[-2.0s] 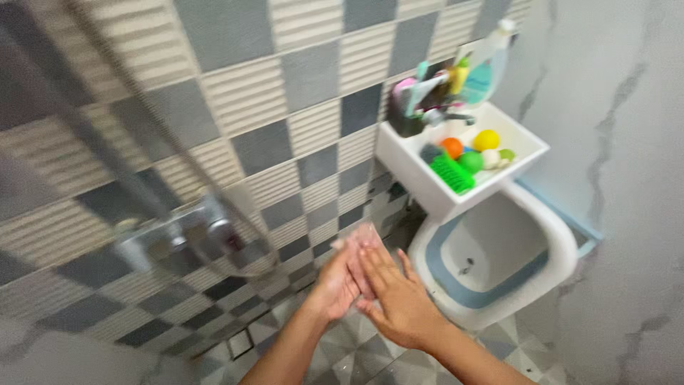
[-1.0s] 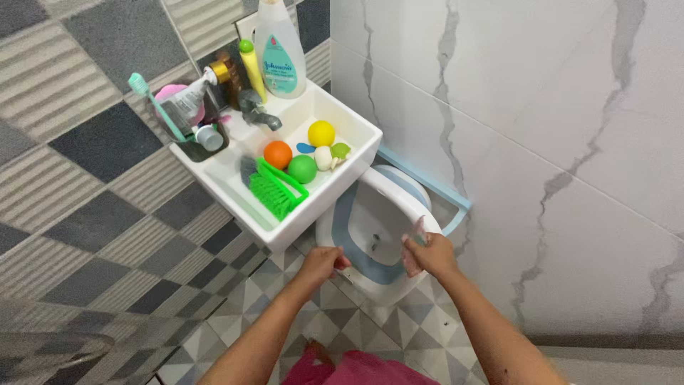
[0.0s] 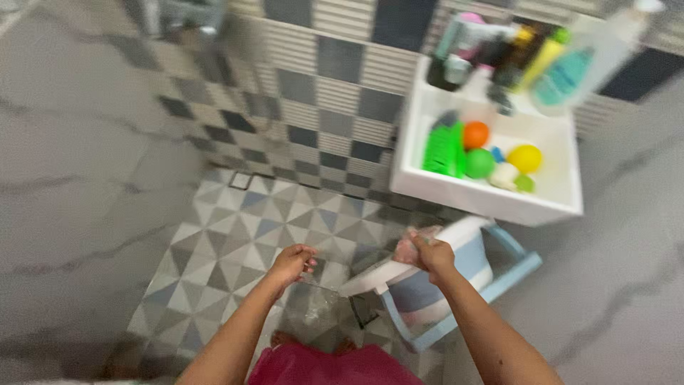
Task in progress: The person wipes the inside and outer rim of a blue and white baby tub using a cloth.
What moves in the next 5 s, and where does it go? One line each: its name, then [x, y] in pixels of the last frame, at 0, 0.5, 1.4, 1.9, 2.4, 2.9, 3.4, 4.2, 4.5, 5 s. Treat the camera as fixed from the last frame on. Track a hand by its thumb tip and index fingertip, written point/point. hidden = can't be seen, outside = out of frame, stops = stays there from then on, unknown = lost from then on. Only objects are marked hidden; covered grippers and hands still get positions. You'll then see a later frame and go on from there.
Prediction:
blue and white baby tub: [430, 276] [333, 258] [255, 191] [265, 212] [255, 227] [261, 228] stops
small pink cloth: [411, 246] [350, 238] [302, 207] [323, 237] [339, 244] [355, 250] [359, 246] [330, 229] stops
left hand: [309, 253]/[315, 255] [276, 259]/[274, 272] [236, 237]/[223, 251] [261, 262]/[262, 274] [263, 271]/[270, 282] [265, 269]/[279, 286] [226, 271]/[230, 282] [258, 285]/[270, 265] [259, 280]/[270, 268] [262, 279]/[272, 268]
right hand: [413, 233]/[420, 250] [353, 218]/[351, 230] [298, 205]/[301, 209] [318, 235]/[323, 239] [336, 243]/[340, 245] [352, 248]/[357, 252] [358, 245]/[362, 249] [329, 232]/[329, 231] [334, 233]/[328, 231] [338, 236]/[335, 230]

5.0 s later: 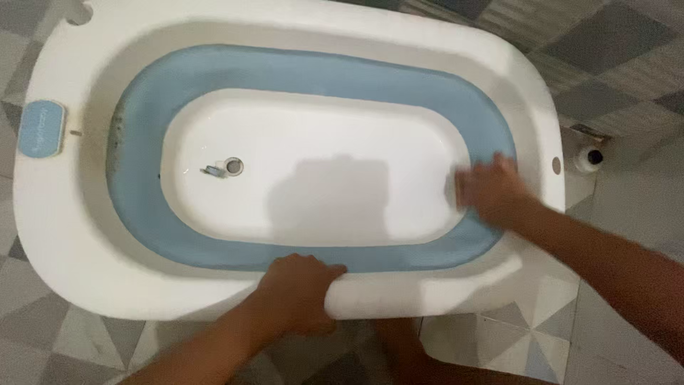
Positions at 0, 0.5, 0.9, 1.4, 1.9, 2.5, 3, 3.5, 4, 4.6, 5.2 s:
small pink cloth: [464, 188] [422, 238] [323, 181] [354, 131] [161, 132] [164, 190] [182, 217] [145, 205] [107, 164] [126, 170] [149, 99]
left hand: [330, 333]/[342, 290] [329, 328]/[335, 288] [324, 333]/[325, 295] [70, 178]/[2, 149] [70, 176]/outside [69, 178]/outside [54, 176]/outside [49, 179]/outside [42, 181]/outside [44, 181]/outside [55, 179]/[7, 145]
right hand: [484, 208]/[463, 188] [424, 252]/[417, 245] [321, 194]/[316, 193] [361, 141]/[351, 125] [139, 122]/[138, 127] [165, 192]/[163, 186] [184, 221]/[184, 210] [155, 209]/[150, 201] [104, 167]/[90, 139] [138, 201]/[120, 171] [143, 122]/[151, 90]

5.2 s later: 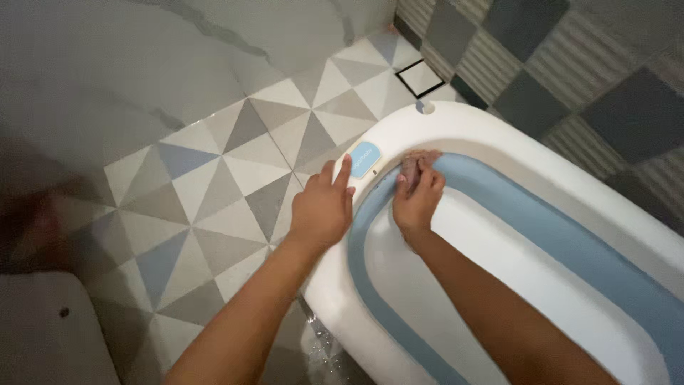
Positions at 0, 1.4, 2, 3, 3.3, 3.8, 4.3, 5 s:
small pink cloth: [416, 168] [364, 222] [429, 165] [506, 177] [384, 184] [388, 177] [358, 209] [409, 331]
left hand: [352, 191]/[347, 157] [357, 206]/[333, 173] [358, 215]/[335, 172] [357, 214]/[331, 173] [359, 221]/[338, 177] [348, 229]/[292, 201] [346, 219]/[300, 204] [349, 219]/[306, 206]
right hand: [401, 179]/[421, 163] [365, 223]/[364, 220] [430, 157]/[417, 165] [494, 166]/[505, 168] [392, 192]/[386, 175] [381, 193]/[392, 180] [366, 222]/[362, 212] [408, 336]/[402, 334]

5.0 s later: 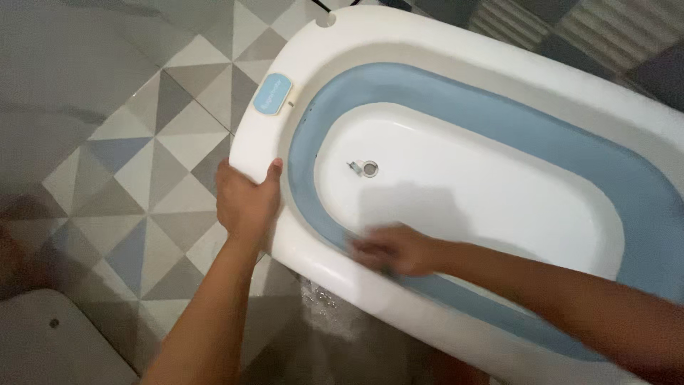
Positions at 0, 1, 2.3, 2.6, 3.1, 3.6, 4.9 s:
small pink cloth: [369, 252] [398, 247] [325, 165] [422, 129] [334, 201] [327, 187] [390, 252]
left hand: [280, 164]/[234, 163] [277, 166]/[237, 170] [282, 166]/[232, 163] [283, 170]/[227, 159] [287, 173]/[226, 162] [285, 170]/[236, 164] [331, 324]/[361, 236]
right hand: [368, 256]/[364, 257] [399, 251]/[399, 253] [318, 170]/[316, 166] [364, 113]/[370, 106] [341, 198]/[342, 183] [322, 196]/[321, 193] [383, 251]/[371, 241]

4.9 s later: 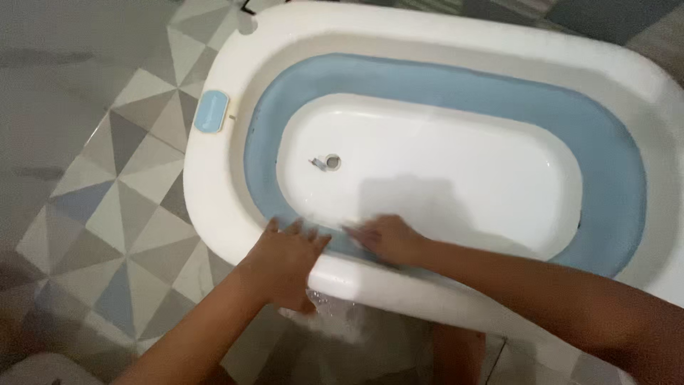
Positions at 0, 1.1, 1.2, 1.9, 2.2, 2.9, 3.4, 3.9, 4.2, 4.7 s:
small pink cloth: [361, 235] [332, 218] [390, 232] [447, 268] [346, 249] [333, 241] [371, 246] [426, 255] [557, 243] [596, 262]
left hand: [309, 318]/[323, 228] [301, 299]/[314, 262] [301, 294]/[311, 257] [299, 299]/[314, 239] [302, 297]/[325, 214] [308, 301]/[335, 205] [312, 300]/[342, 207] [423, 332]/[417, 282] [428, 325]/[418, 279] [429, 326]/[424, 270]
right hand: [353, 237]/[343, 229] [334, 220]/[326, 213] [391, 237]/[385, 225] [436, 269]/[422, 267] [363, 264]/[366, 266] [334, 244]/[328, 243] [376, 255]/[357, 246] [460, 264]/[445, 258] [557, 254]/[554, 261] [592, 266]/[611, 273]

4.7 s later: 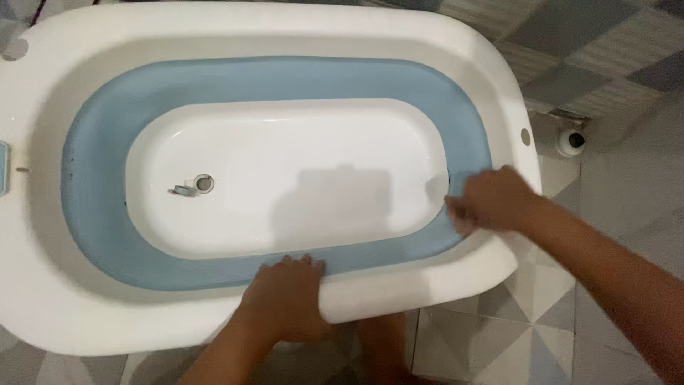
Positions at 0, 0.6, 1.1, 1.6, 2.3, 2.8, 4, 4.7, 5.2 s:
small pink cloth: [460, 214] [452, 211] [345, 260] [192, 277] [179, 278] [285, 234] [397, 218] [404, 120] [407, 142]
left hand: [332, 329]/[318, 273] [327, 331]/[314, 264] [313, 341]/[273, 245] [152, 281]/[154, 252] [133, 280]/[125, 246] [172, 265]/[173, 251] [355, 275]/[327, 233] [312, 244]/[285, 179] [308, 242]/[284, 176]
right hand: [457, 219]/[472, 220] [463, 210]/[477, 203] [363, 261]/[347, 257] [197, 282]/[180, 280] [166, 282]/[156, 290] [296, 238]/[289, 233] [398, 226]/[396, 227] [411, 137]/[398, 119] [396, 168]/[405, 137]

